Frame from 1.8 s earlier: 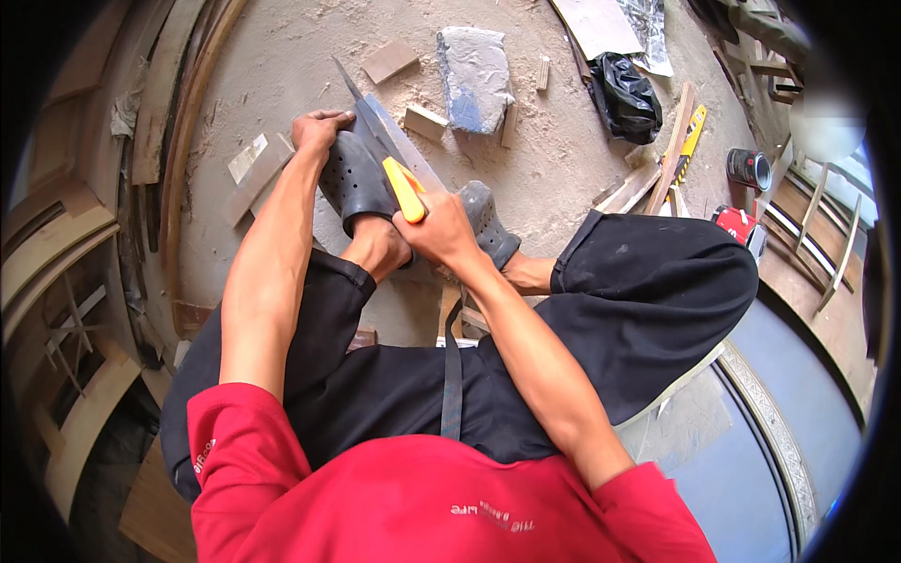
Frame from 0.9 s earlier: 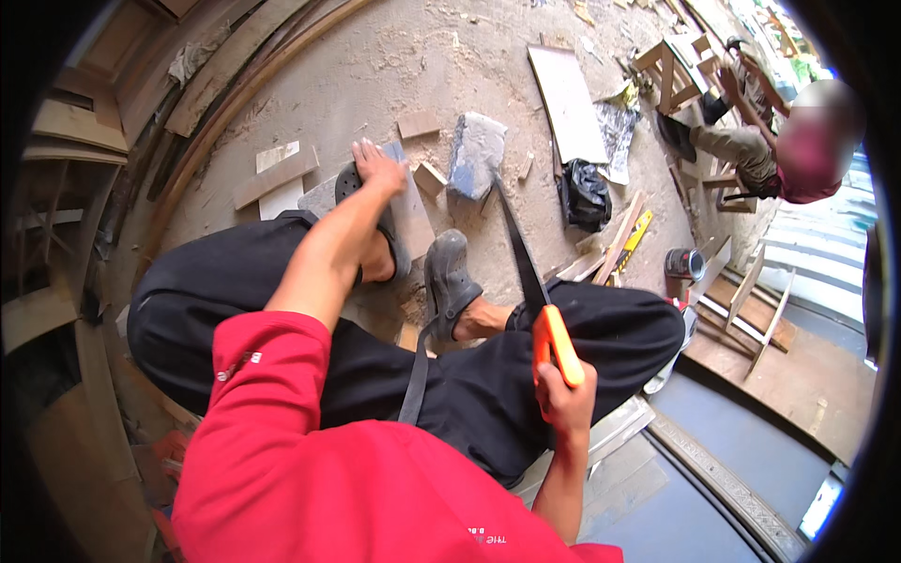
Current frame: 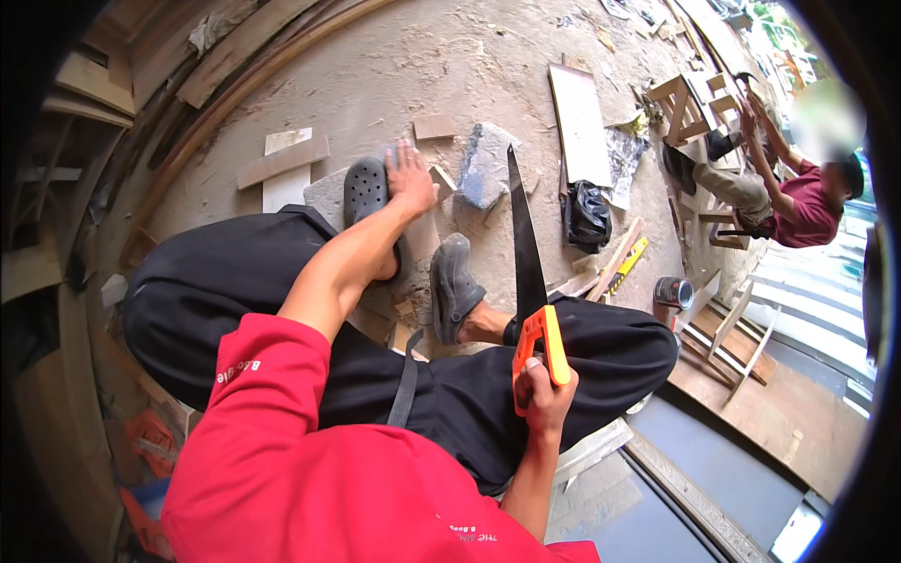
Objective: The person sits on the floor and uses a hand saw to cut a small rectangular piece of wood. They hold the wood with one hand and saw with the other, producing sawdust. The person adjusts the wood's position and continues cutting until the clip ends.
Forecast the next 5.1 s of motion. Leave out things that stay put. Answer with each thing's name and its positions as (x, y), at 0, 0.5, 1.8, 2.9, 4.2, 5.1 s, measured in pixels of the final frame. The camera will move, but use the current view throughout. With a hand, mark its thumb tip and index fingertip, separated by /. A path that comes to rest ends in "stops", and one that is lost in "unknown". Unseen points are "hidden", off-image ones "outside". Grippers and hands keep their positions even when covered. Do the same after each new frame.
hand saw with orange-yellow handle: (532, 289) (523, 267) (440, 184) (431, 186) (434, 194) (436, 208)
thin rectangular wood board with grey end: (421, 225) (402, 180) (412, 212) stops
left hand: (437, 183)/(415, 149) (446, 210)/(430, 189) (394, 150)/(386, 155) (392, 155)/(386, 154) (399, 148)/(388, 150) (390, 145)/(379, 151)
right hand: (532, 360)/(529, 375) (527, 326)/(527, 335) (448, 212)/(461, 184) (439, 228)/(444, 191) (444, 233)/(448, 202) (444, 254)/(453, 214)

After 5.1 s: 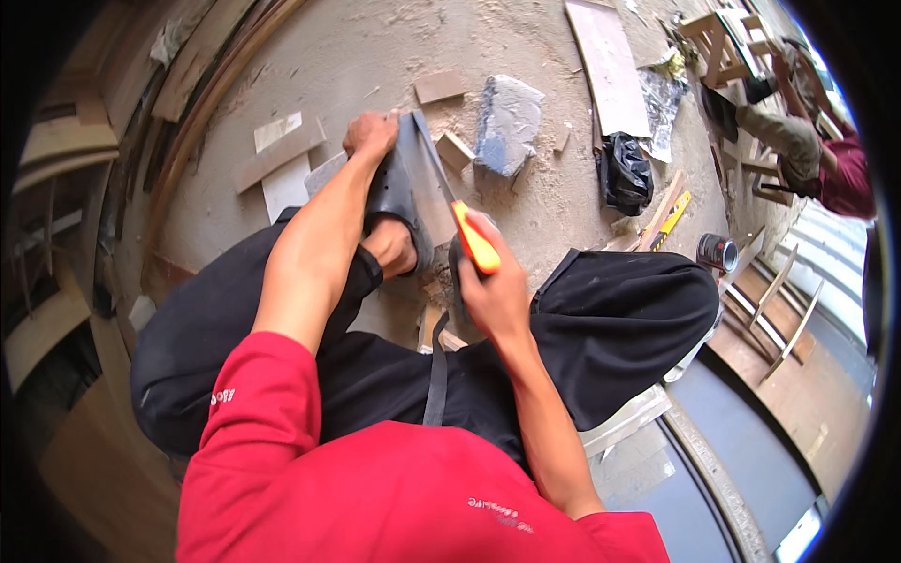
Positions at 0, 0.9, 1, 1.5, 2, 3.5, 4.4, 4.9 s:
hand saw with orange-yellow handle: (452, 201) (439, 189) (471, 223) (435, 163) (463, 243) (452, 191) (453, 211) (447, 173)
thin rectangular wood board with grey end: (425, 186) (422, 170) (415, 171) (419, 159) (417, 182) (422, 181) (425, 187) (433, 183)
right hand: (467, 254)/(473, 207) (443, 247)/(450, 197) (462, 280)/(480, 231) (434, 218)/(444, 170) (466, 306)/(484, 263) (460, 242)/(471, 206) (470, 272)/(471, 227) (458, 217)/(464, 176)

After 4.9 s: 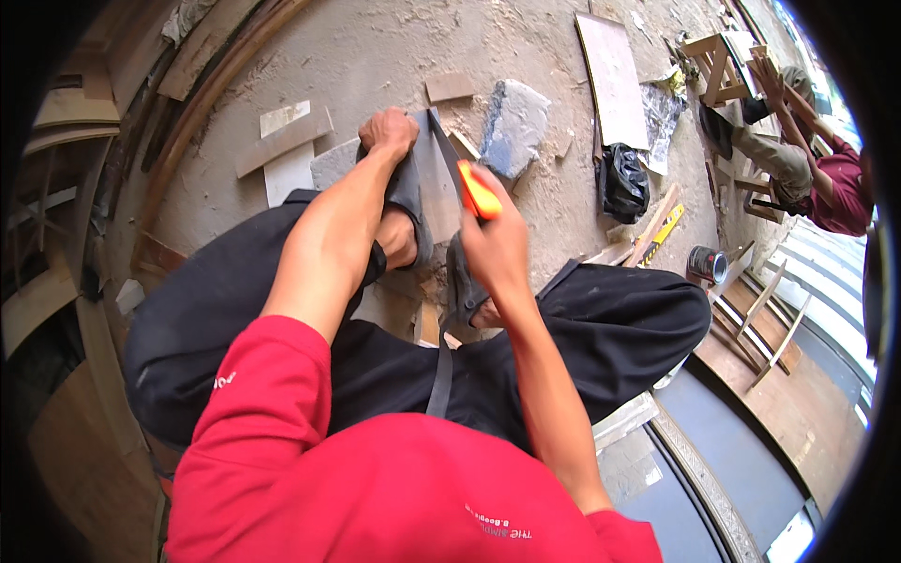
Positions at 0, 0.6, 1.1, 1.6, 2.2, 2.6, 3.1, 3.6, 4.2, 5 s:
hand saw with orange-yellow handle: (459, 166) (463, 206) (454, 173) (457, 189) (455, 170) (439, 145) (413, 126) (414, 138) (419, 146) (448, 213)
thin rectangular wood board with grey end: (435, 180) (432, 182) (437, 187) (437, 178) (437, 180) (413, 147) (400, 141) (415, 164) (413, 163) (414, 171)
left hand: (408, 120)/(400, 120) (400, 122)/(395, 123) (409, 124)/(403, 124) (411, 120)/(404, 123) (423, 152)/(419, 125) (425, 216)/(427, 183) (417, 200)/(412, 185) (392, 124)/(382, 113) (388, 131)/(383, 114) (377, 126)/(368, 114)
right hand: (468, 210)/(475, 170) (478, 253)/(486, 211) (468, 211)/(475, 175) (470, 239)/(476, 195) (460, 213)/(469, 173) (451, 186)/(460, 148) (418, 160)/(423, 122) (426, 177)/(432, 137) (428, 187)/(431, 145) (463, 281)/(467, 233)

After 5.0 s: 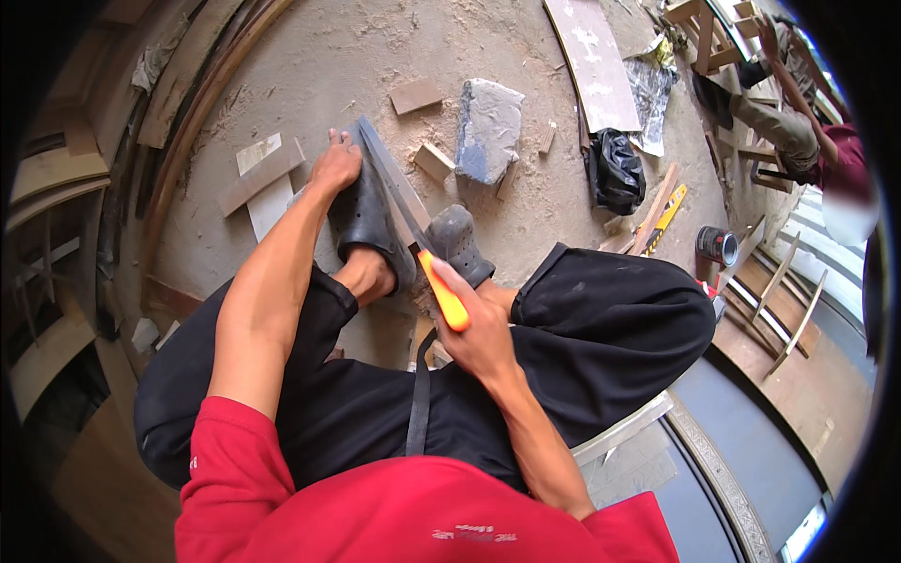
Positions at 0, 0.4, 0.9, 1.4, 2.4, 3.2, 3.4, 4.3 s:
hand saw with orange-yellow handle: (418, 239) (421, 248) (414, 227) (415, 212) (404, 214) (395, 203) (405, 200) (383, 193)
left hand: (351, 148)/(342, 134) (346, 144)/(336, 134) (353, 146)/(345, 134) (362, 144)/(353, 134) (369, 145)/(356, 126) (357, 125)/(344, 138) (344, 124)/(346, 144) (349, 116)/(348, 130)
right hand: (442, 307)/(439, 259) (441, 310)/(441, 268) (436, 282)/(434, 242) (436, 271)/(437, 229) (432, 263)/(431, 211) (421, 258)/(418, 199) (437, 250)/(429, 196) (402, 258)/(407, 196)

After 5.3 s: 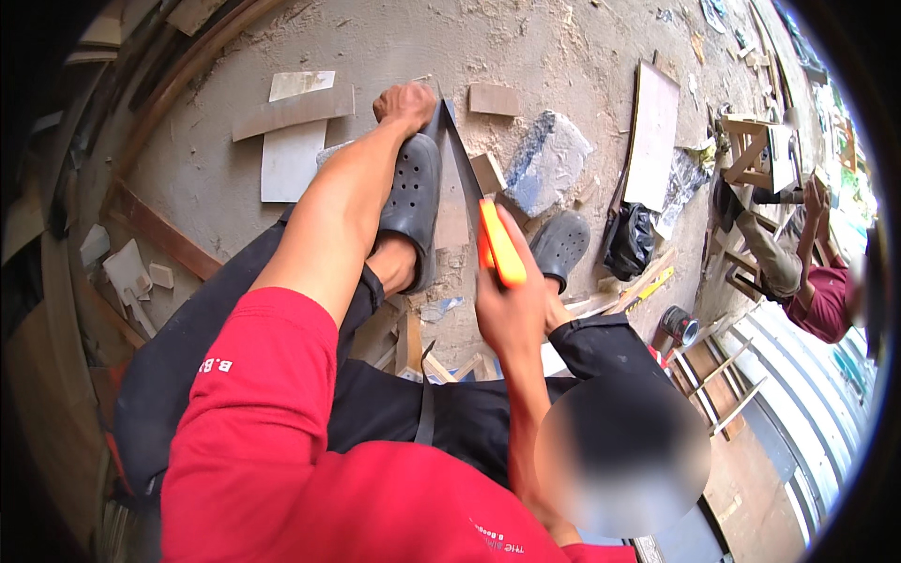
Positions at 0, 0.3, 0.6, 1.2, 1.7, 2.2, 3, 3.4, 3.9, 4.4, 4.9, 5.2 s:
hand saw with orange-yellow handle: (479, 201) (492, 237) (492, 250) (487, 233) (489, 202) (472, 206) (482, 206) (481, 209) (483, 242) (472, 193) (481, 180) (454, 199)
thin rectangular wood board with grey end: (449, 183) (453, 189) (444, 186) (445, 191) (428, 160) (427, 163) (417, 161) (418, 161) (441, 158) (441, 164) (434, 159) (438, 142)
left hand: (426, 92)/(416, 104) (428, 90)/(417, 102) (419, 90)/(409, 104) (421, 89)/(409, 101) (417, 83)/(389, 74) (424, 78)/(398, 81) (418, 109)/(383, 108) (419, 95)/(374, 96) (428, 97)/(401, 104) (433, 104)/(404, 111) (430, 99)/(404, 110) (426, 96)/(399, 104)
right hand: (490, 263)/(505, 209) (505, 313)/(523, 251) (498, 336)/(518, 269) (488, 303)/(512, 245) (486, 253)/(504, 205) (470, 276)/(487, 219) (481, 271)/(498, 216) (481, 276)/(497, 221) (492, 312)/(514, 256) (478, 250)/(498, 199) (477, 246)/(496, 194) (459, 267)/(477, 211)

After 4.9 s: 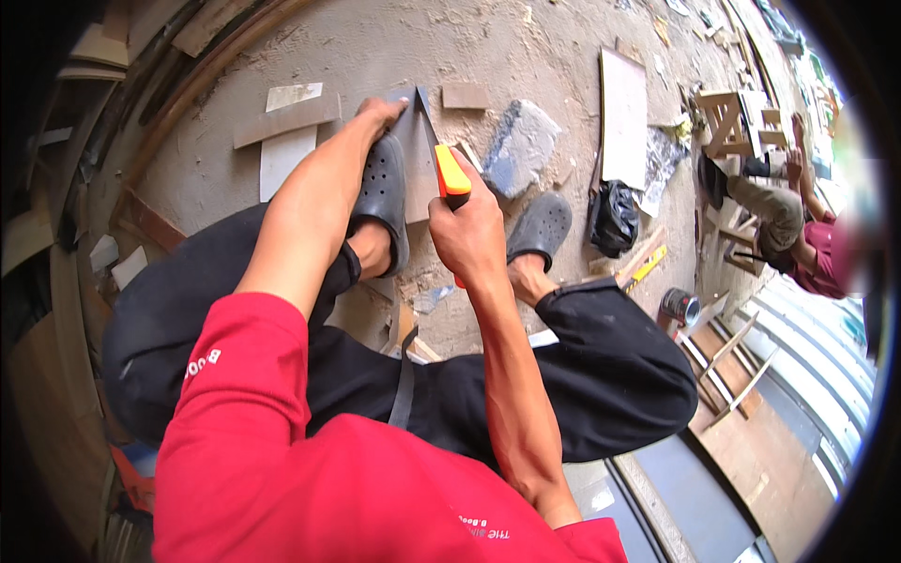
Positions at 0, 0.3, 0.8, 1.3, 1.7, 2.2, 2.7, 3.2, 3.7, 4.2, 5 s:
hand saw with orange-yellow handle: (438, 149) (415, 167) (441, 155) (437, 151) (441, 150) (448, 153) (429, 157) (422, 151) (443, 160) (572, 177) (570, 216)
thin rectangular wood board with grey end: (414, 160) (417, 145) (410, 157) (403, 157) (396, 153) (401, 160) (396, 137) (411, 155) (416, 145) (521, 150) (527, 196)
left hand: (404, 105)/(383, 119) (401, 103)/(378, 114) (401, 102)/(378, 115) (400, 100)/(374, 112) (400, 102)/(372, 109) (410, 108)/(383, 115) (396, 135)/(374, 115) (406, 212)/(407, 177) (417, 220)/(410, 182) (409, 234)/(424, 193) (425, 216)/(428, 199)
right hand: (441, 207)/(455, 162) (425, 226)/(438, 176) (444, 208)/(455, 166) (438, 201)/(450, 158) (441, 203)/(454, 162) (441, 204)/(458, 165) (418, 211)/(436, 170) (390, 204)/(421, 167) (433, 202)/(454, 168) (574, 227)/(585, 194) (572, 264)/(586, 220)

